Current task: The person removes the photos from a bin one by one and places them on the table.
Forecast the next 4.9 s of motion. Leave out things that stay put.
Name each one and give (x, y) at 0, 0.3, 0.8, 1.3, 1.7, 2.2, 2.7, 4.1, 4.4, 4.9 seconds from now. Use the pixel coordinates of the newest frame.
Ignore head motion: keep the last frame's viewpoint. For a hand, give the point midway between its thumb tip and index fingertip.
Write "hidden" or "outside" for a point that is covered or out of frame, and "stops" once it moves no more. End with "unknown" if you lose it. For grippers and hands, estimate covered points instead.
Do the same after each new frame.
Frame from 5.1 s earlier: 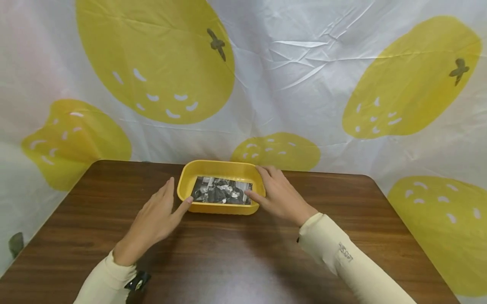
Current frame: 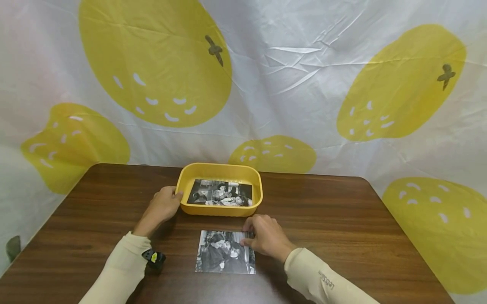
black-and-white photo of a woman beside a reclining figure: (220, 193) (220, 193) (220, 193) (220, 193) (218, 193) (218, 192) (224, 191) (252, 183) (265, 194) (284, 220)
right hand: (245, 233) (247, 232) (247, 203) (237, 191) (237, 196) (236, 195) (238, 186) (267, 170) (280, 180) (296, 203)

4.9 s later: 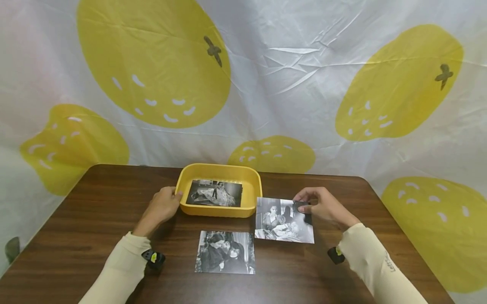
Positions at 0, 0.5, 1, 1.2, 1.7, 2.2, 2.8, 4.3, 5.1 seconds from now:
black-and-white photo of a woman beside a reclining figure: (284, 220) (288, 243) (287, 247) (287, 247) (286, 246) (283, 250) stops
right hand: (296, 203) (299, 225) (297, 230) (297, 231) (297, 230) (285, 201) (251, 180) (235, 190) (235, 175)

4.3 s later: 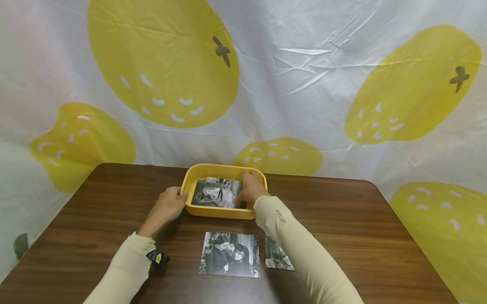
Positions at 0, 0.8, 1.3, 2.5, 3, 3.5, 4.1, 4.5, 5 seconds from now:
black-and-white photo of a white gown with dark ribbon: (220, 193) (224, 189) (235, 187) (324, 218) (355, 251) (360, 266) (360, 268) (365, 267) (365, 267)
right hand: (240, 191) (240, 176) (251, 174) (330, 197) (356, 223) (359, 238) (360, 239) (358, 232) (323, 198)

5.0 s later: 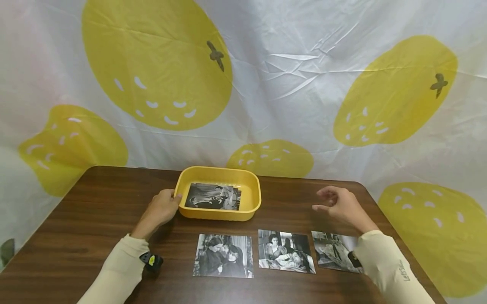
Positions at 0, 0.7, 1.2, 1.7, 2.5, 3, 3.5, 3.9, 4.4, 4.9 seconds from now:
black-and-white photo of dark figures and drapery: (212, 197) (212, 197) (210, 196) (210, 193) (213, 191) (237, 175) (279, 174) (289, 187) (283, 198) (279, 202)
right hand: (314, 199) (246, 185) (228, 194) (229, 197) (234, 182) (259, 170) (297, 176) (306, 188) (296, 201) (291, 210)

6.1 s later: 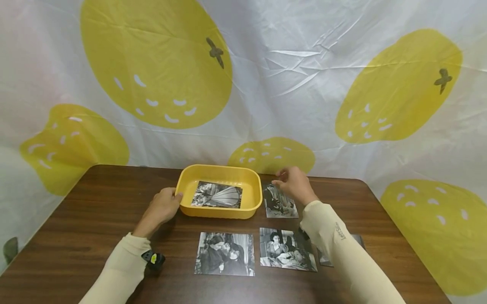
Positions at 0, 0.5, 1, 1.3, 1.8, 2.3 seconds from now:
black-and-white photo of a wide striped skirt: (217, 195) (217, 195) (217, 195) (217, 194) (217, 191) (223, 185)
right hand: (275, 179) (241, 180) (232, 194) (232, 193) (238, 182) (241, 175)

